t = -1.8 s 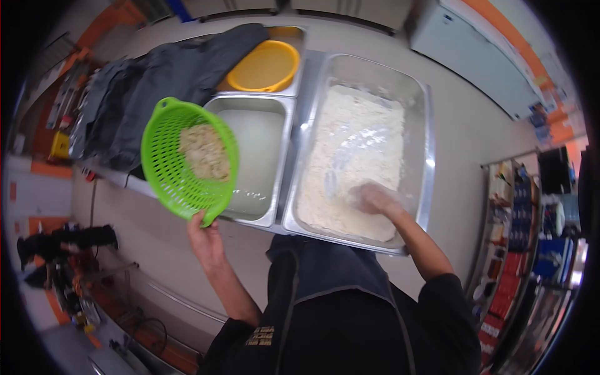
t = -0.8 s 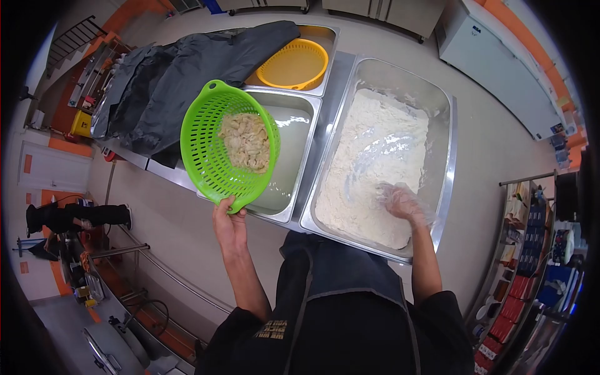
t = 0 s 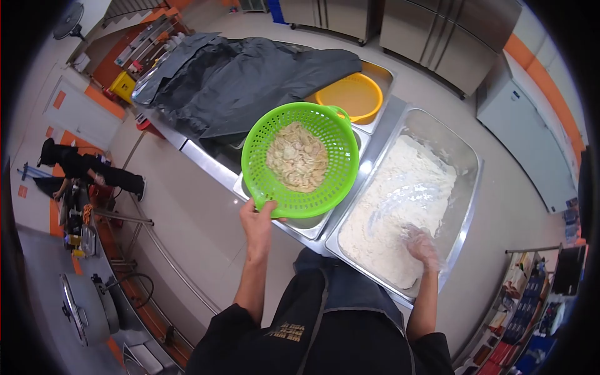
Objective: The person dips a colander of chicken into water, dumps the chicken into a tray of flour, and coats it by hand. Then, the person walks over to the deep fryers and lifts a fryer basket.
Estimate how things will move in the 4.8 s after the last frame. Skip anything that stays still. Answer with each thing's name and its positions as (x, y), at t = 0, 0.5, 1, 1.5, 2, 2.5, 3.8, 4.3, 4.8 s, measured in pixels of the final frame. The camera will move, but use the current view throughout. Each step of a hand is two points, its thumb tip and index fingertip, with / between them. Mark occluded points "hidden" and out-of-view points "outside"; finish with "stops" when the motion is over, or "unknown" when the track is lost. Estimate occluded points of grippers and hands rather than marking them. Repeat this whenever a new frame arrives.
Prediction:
green plastic colander: (300, 160) (384, 217) (400, 212) (283, 152) (279, 161) (288, 163) (347, 181) stops
pile of raw chicken pieces: (297, 157) (334, 202) (371, 247) (371, 247) (371, 247) (371, 247) hidden hidden hidden
left hand: (273, 201)/(275, 196) (334, 224)/(326, 226) (353, 212)/(346, 210) (252, 175)/(252, 170) (252, 182)/(251, 179) (261, 183)/(260, 181) (374, 207)/(370, 200) (384, 243)/(386, 238) (381, 238)/(385, 233)
right hand: (402, 237)/(406, 229) (426, 231)/(429, 225) (435, 229)/(437, 220) (409, 217)/(411, 211) (351, 219)/(357, 221) (401, 240)/(408, 244) (340, 229)/(341, 223) (400, 242)/(402, 241) (371, 225)/(366, 228)

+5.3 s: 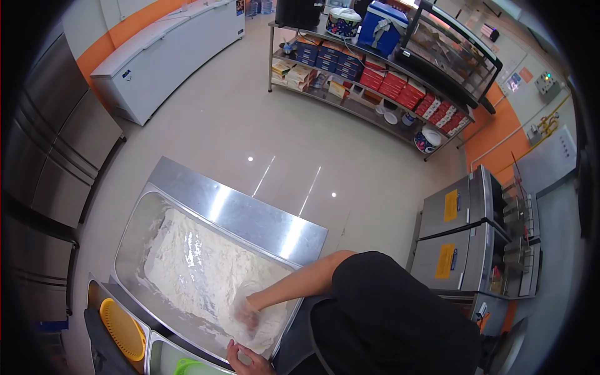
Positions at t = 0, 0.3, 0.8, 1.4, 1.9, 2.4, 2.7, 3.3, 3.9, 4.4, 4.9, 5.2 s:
pile of raw chicken pieces: hidden (255, 311) (251, 327) (245, 330) (213, 355) (226, 334) (248, 333) (235, 317) (234, 298) (244, 304) (240, 323) (223, 329)
left hand: (240, 349)/(235, 346) (238, 351)/(233, 348) (240, 352)/(236, 350) (232, 358)/(228, 357) (231, 360)/(227, 360) (230, 360)/(227, 360) (232, 357)/(228, 359) (232, 358)/(228, 359) (238, 357)/(233, 356) (226, 365)/(228, 363) (226, 367)/(231, 366) (225, 370)/(229, 368)
right hand: (248, 330)/(253, 320) (245, 306)/(249, 296) (261, 333)/(257, 323) (264, 325)/(264, 314) (227, 325)/(219, 314) (214, 307)/(216, 290) (259, 337)/(257, 324) (221, 308)/(215, 292) (249, 306)/(245, 302) (254, 328)/(251, 316) (245, 311)/(256, 295) (247, 353)/(251, 331)

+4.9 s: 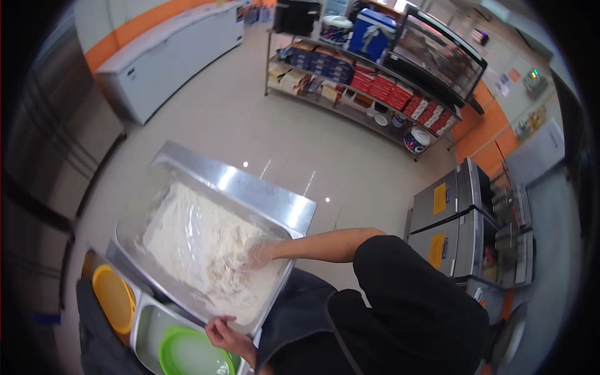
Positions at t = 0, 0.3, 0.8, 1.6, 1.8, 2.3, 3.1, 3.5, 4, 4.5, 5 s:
pile of raw chicken pieces: (232, 272) (224, 276) (223, 273) (222, 271) (224, 273) (221, 281) (220, 281) (221, 280) (219, 280) (231, 278) (234, 268)
right hand: (237, 271)/(249, 259) (237, 318)/(243, 298) (224, 303)/(219, 287) (213, 258)/(213, 248) (222, 261)/(219, 245) (235, 297)/(225, 290) (217, 257)/(214, 240) (215, 253)/(212, 235) (208, 248)/(201, 232) (229, 304)/(221, 293) (224, 276)/(218, 266)

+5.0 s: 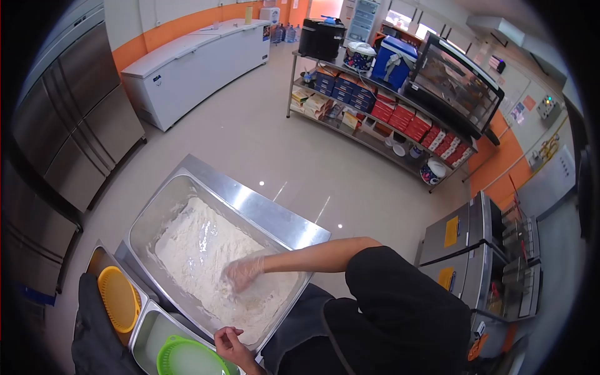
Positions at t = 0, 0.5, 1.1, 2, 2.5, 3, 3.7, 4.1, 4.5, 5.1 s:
pile of raw chicken pieces: (246, 289) (249, 288) (235, 293) (245, 295) (230, 293) (235, 277) (227, 292) (223, 294) (237, 280) (230, 296)
right hand: (235, 296)/(230, 285) (233, 288)/(229, 270) (226, 276)/(223, 261) (232, 286)/(228, 279) (228, 273)/(213, 263) (264, 299)/(263, 284) (239, 281)/(235, 275) (233, 281)/(229, 269) (257, 305)/(256, 294) (234, 286)/(236, 269)

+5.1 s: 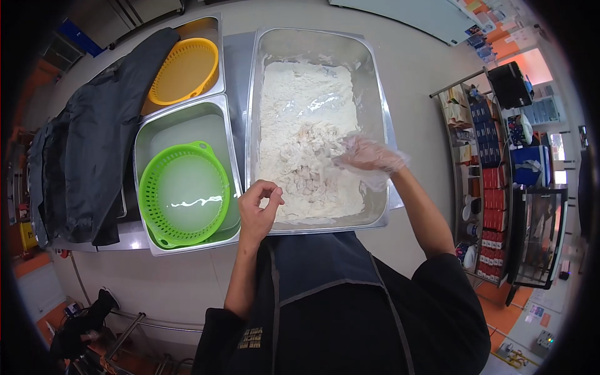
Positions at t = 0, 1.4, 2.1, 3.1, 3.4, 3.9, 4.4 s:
pile of raw chicken pieces: (313, 164) (320, 170) (316, 169) (317, 164) (326, 171) (328, 157) (329, 155)
right hand: (334, 161)/(341, 150) (324, 147)/(322, 142) (323, 137)/(323, 141) (312, 126)/(310, 114) (311, 137)/(304, 132) (307, 165)/(311, 161) (306, 172)/(311, 170)

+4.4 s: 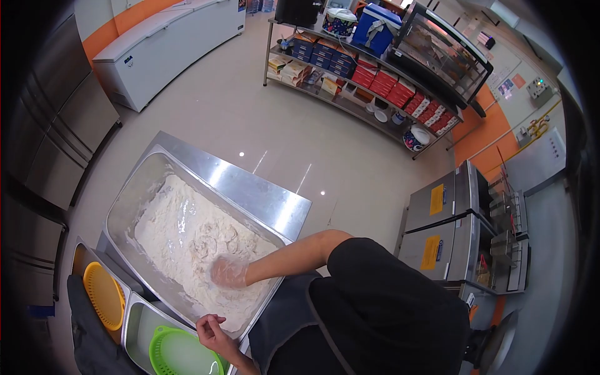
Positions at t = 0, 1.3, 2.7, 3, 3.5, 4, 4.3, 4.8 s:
pile of raw chicken pieces: (219, 248) (216, 266) (213, 286) (220, 277) (217, 263) (222, 267) (219, 284) (210, 269)
left hand: (210, 317)/(212, 318) (209, 318)/(211, 319) (203, 318)/(206, 319) (200, 322)/(202, 321) (202, 318)/(204, 319) (199, 322)/(201, 321) (196, 326)/(198, 324) (195, 326)/(198, 324)
right hand: (221, 275)/(222, 270) (240, 270)/(244, 258) (193, 275)/(194, 277) (188, 268)/(188, 259) (242, 304)/(241, 290) (242, 285)/(226, 264) (205, 291)/(212, 282) (240, 302)/(241, 287)

